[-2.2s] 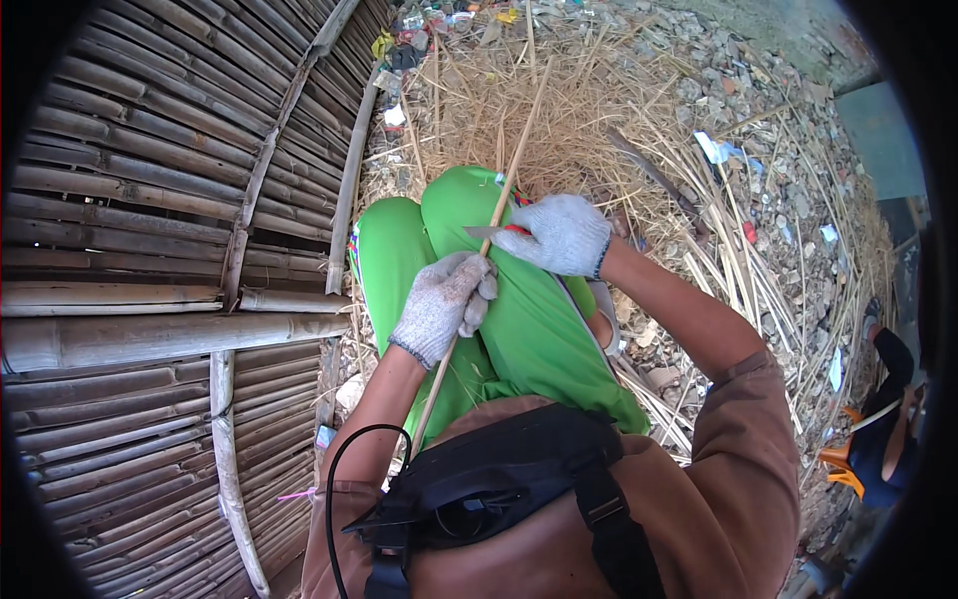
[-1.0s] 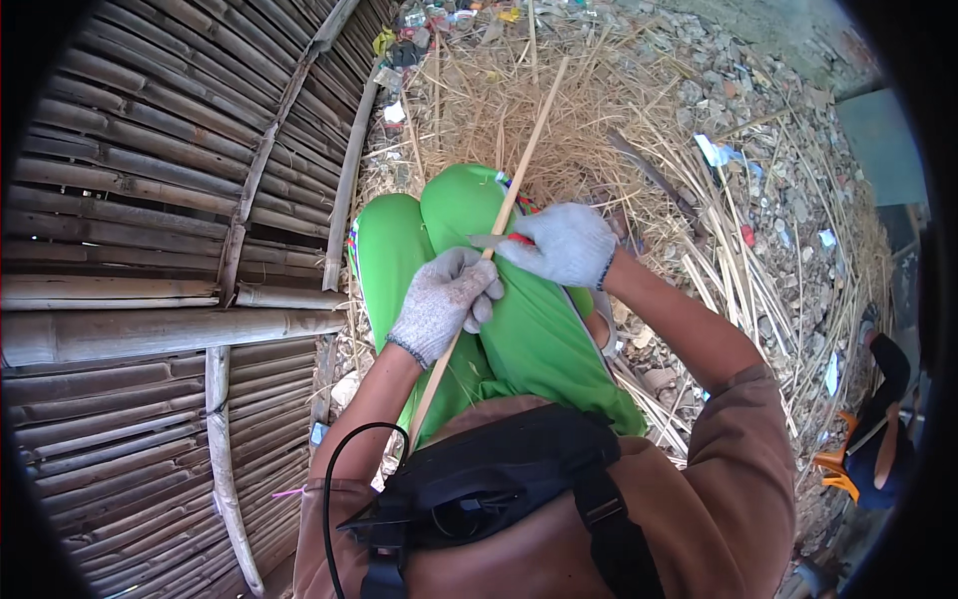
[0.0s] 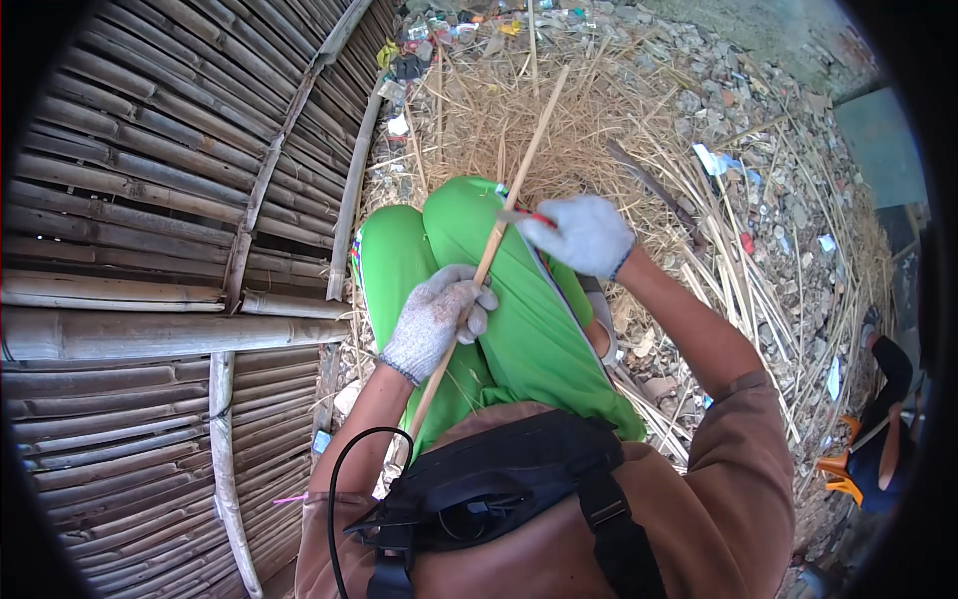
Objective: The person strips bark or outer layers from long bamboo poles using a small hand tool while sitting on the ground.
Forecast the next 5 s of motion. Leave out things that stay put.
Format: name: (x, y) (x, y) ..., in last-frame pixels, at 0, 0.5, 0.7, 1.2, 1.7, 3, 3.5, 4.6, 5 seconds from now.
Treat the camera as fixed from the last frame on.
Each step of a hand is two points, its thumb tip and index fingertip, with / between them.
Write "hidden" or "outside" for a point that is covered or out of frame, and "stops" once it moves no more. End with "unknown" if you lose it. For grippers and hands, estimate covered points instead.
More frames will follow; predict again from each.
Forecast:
red-handled utility knife: (540, 220) (538, 219) (520, 247) (535, 216) (580, 179) (530, 208) (563, 188) (515, 233) (589, 168)
left hand: (474, 287)/(486, 287) (475, 283)/(486, 287) (480, 282)/(488, 291) (482, 286)/(481, 281) (481, 290)/(480, 289) (484, 265)/(486, 272) (460, 283)/(464, 291) (474, 286)/(475, 295) (471, 305)/(474, 312)
right hand: (525, 227)/(552, 231) (523, 224)/(552, 230) (504, 253)/(535, 255) (519, 216)/(549, 225) (553, 191)/(581, 207) (511, 220)/(542, 220) (547, 190)/(566, 198) (501, 241)/(532, 240) (565, 174)/(586, 184)

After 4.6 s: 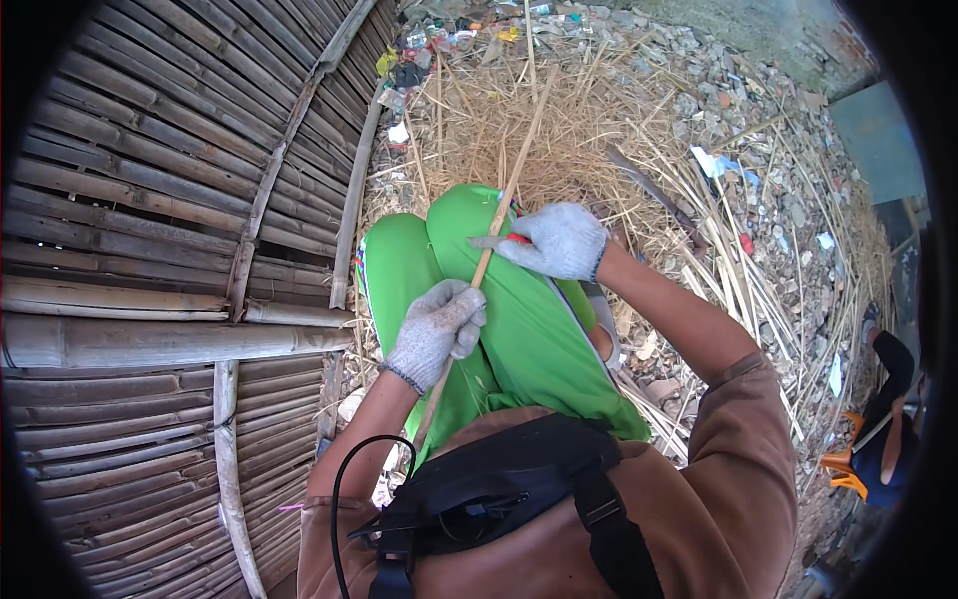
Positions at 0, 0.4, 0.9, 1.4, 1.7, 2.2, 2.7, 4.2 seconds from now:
thin bamboo strip: (484, 262) (485, 275) (490, 276) (494, 265) (490, 261) (493, 261) (491, 266) (470, 207)
red-handled utility knife: (516, 240) (588, 173) (565, 177) (524, 246) (528, 225) (544, 217) (580, 166) (559, 197)
left hand: (477, 293)/(479, 301) (475, 311)/(478, 319) (477, 311)/(480, 319) (490, 298)/(489, 309) (486, 293)/(485, 305) (481, 302)/(486, 305) (476, 321)/(482, 323) (465, 277)/(467, 268)
right hand: (503, 247)/(533, 246) (564, 179)/(586, 189) (554, 178)/(583, 199) (512, 254)/(543, 255) (510, 235)/(547, 234) (528, 221)/(553, 225) (567, 182)/(592, 195) (551, 202)/(531, 194)

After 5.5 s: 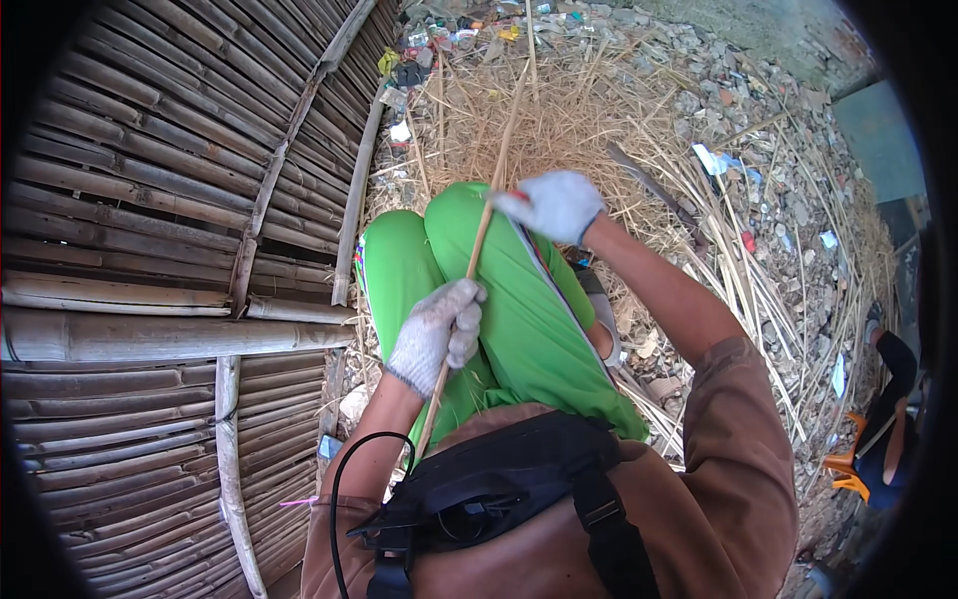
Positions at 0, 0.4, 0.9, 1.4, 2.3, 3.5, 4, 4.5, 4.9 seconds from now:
thin bamboo strip: (477, 249) (484, 268) (487, 271) (486, 271) (487, 284) (475, 257) (477, 250) (471, 255) (459, 264)
red-handled utility knife: (518, 196) (530, 224) (550, 193) (540, 210) (580, 163) (524, 211) (552, 186) (522, 214) (518, 212)
left hand: (467, 288)/(480, 304) (474, 297)/(486, 312) (472, 305)/(482, 321) (468, 306)/(479, 324) (460, 329)/(468, 346) (476, 273)/(475, 286) (463, 285)/(461, 299) (457, 286)/(459, 303) (439, 307)/(439, 324)
right hand: (508, 195)/(545, 203) (510, 230)/(544, 237) (520, 208)/(558, 223) (513, 224)/(552, 234) (552, 173)/(582, 192) (501, 218)/(538, 229) (523, 194)/(556, 214) (500, 220)/(536, 231) (493, 219)/(536, 230)

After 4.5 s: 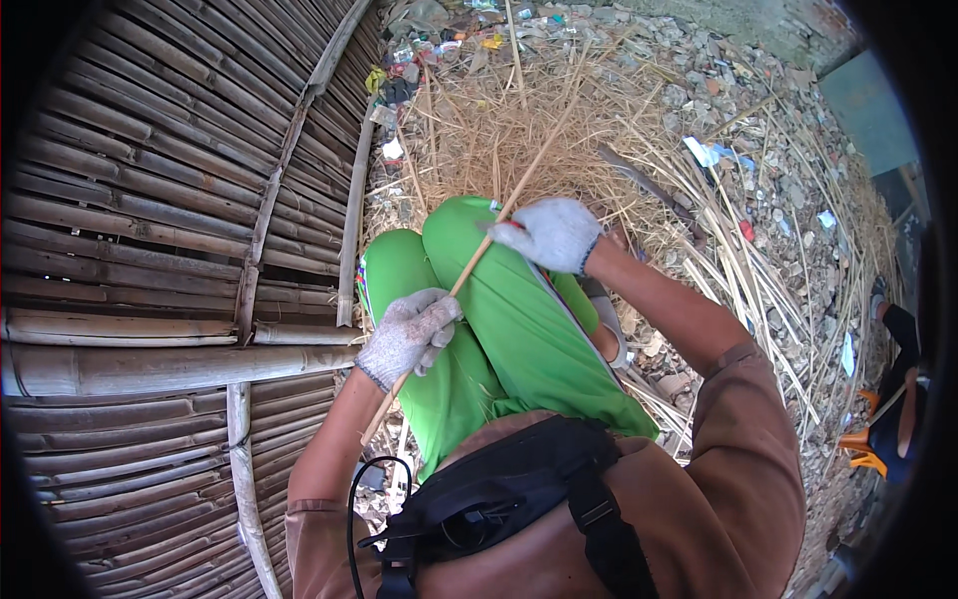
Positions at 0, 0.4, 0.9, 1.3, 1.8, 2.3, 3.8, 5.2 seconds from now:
thin bamboo strip: (467, 270) (456, 280) (445, 314) (452, 294) (459, 301) (456, 307) (439, 343) (441, 301)
red-handled utility knife: (515, 225) (510, 222) (505, 217) (502, 221) (507, 236) (501, 249) (577, 146) (489, 240)
left hand: (455, 301)/(459, 317) (439, 324)/(441, 340) (420, 379)/(428, 376) (454, 277)/(469, 288) (470, 275)/(472, 286) (474, 273)/(477, 286) (410, 406)/(414, 406) (468, 270)/(462, 285)
right hand: (493, 233)/(530, 239) (486, 232)/(530, 239) (486, 224)/(525, 232) (483, 235)/(518, 236) (485, 246)/(529, 248) (480, 260)/(520, 255) (560, 144)/(586, 163) (470, 245)/(517, 247)

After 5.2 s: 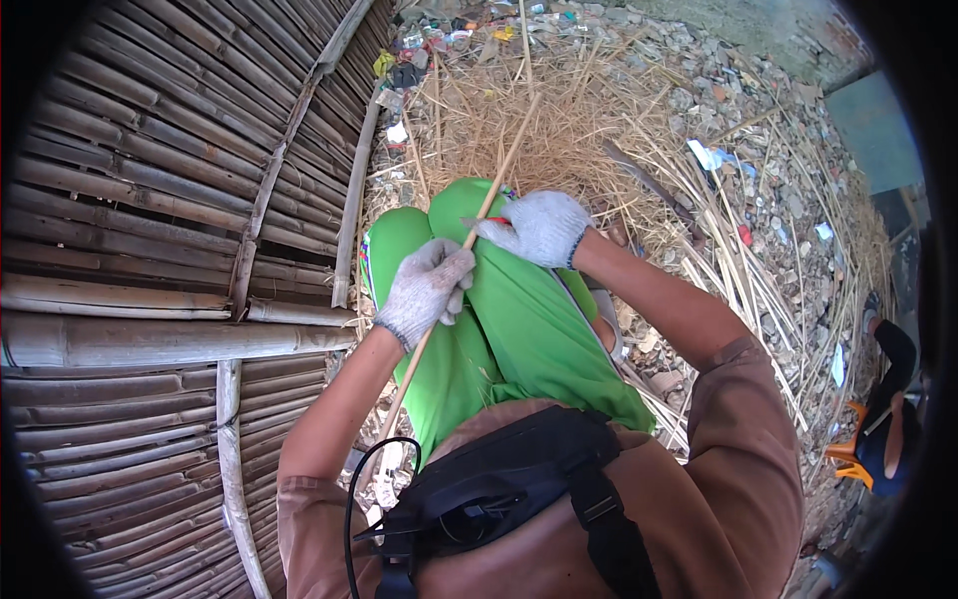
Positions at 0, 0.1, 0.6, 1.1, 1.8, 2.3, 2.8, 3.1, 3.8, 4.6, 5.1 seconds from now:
thin bamboo strip: (448, 279) (450, 284) (428, 322) (439, 307) (449, 286) (427, 318) (445, 281) (456, 279) (433, 325) (447, 302) (433, 330)
red-handled utility knife: (498, 222) (504, 218) (510, 202) (530, 168) (505, 208) (531, 163) (496, 215) (505, 213) (536, 171) (514, 205) (535, 172)
left hand: (478, 249)/(470, 264) (465, 269)/(458, 284) (416, 356)/(414, 363) (438, 330)/(431, 341) (458, 284)/(449, 298) (413, 367)/(408, 370) (467, 262)/(457, 276) (480, 257)/(470, 269) (424, 362)/(416, 365) (452, 316)/(439, 325) (418, 378)/(411, 375)
right hand: (481, 225)/(525, 232) (482, 221)/(527, 232) (490, 209)/(532, 220) (514, 164)/(542, 185) (483, 215)/(525, 222) (508, 171)/(544, 183) (479, 218)/(524, 226) (484, 221)/(530, 227) (517, 177)/(550, 197) (493, 212)/(530, 222) (515, 178)/(550, 192)

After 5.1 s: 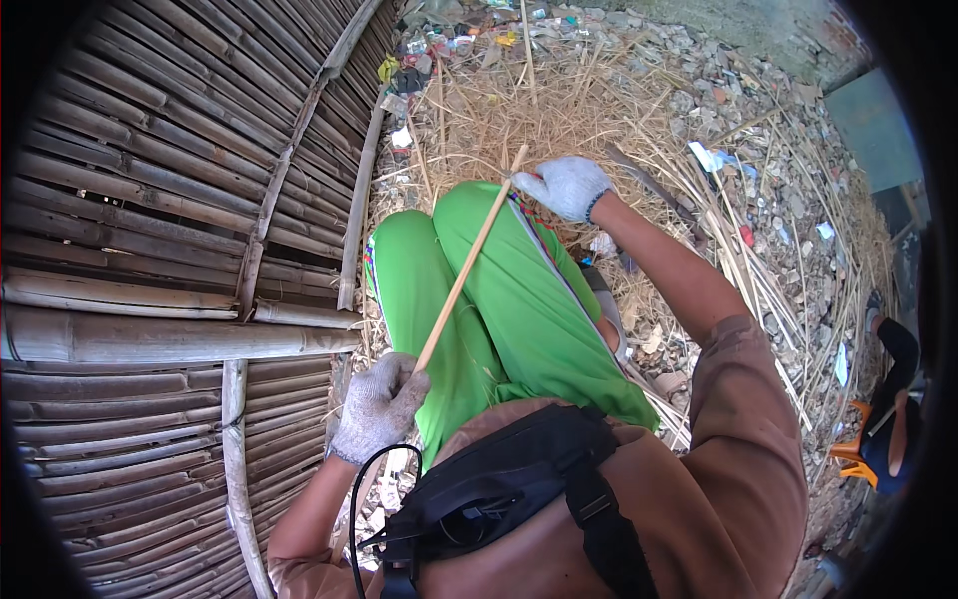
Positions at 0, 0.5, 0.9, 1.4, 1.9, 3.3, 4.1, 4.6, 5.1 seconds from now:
thin bamboo strip: (436, 332) (446, 300) (457, 281) (436, 307) (449, 294) (464, 290) (418, 338) (441, 262) (455, 252)
red-handled utility knife: (533, 175) (505, 208) (506, 218) (530, 175) (500, 225) (508, 228) (513, 188) (494, 191) (499, 205)
left hand: (422, 380)/(415, 377) (447, 315)/(456, 332) (472, 262)/(477, 278) (423, 345)/(430, 362) (445, 299)/(461, 317) (460, 302)/(473, 319) (388, 402)/(399, 418) (443, 276)/(453, 293) (470, 226)/(476, 240)
right hand: (513, 182)/(548, 195) (487, 211)/(525, 224) (487, 225)/(529, 231) (511, 176)/(546, 195) (481, 231)/(524, 237) (487, 235)/(532, 241) (489, 195)/(525, 207) (482, 205)/(507, 205) (486, 217)/(510, 214)

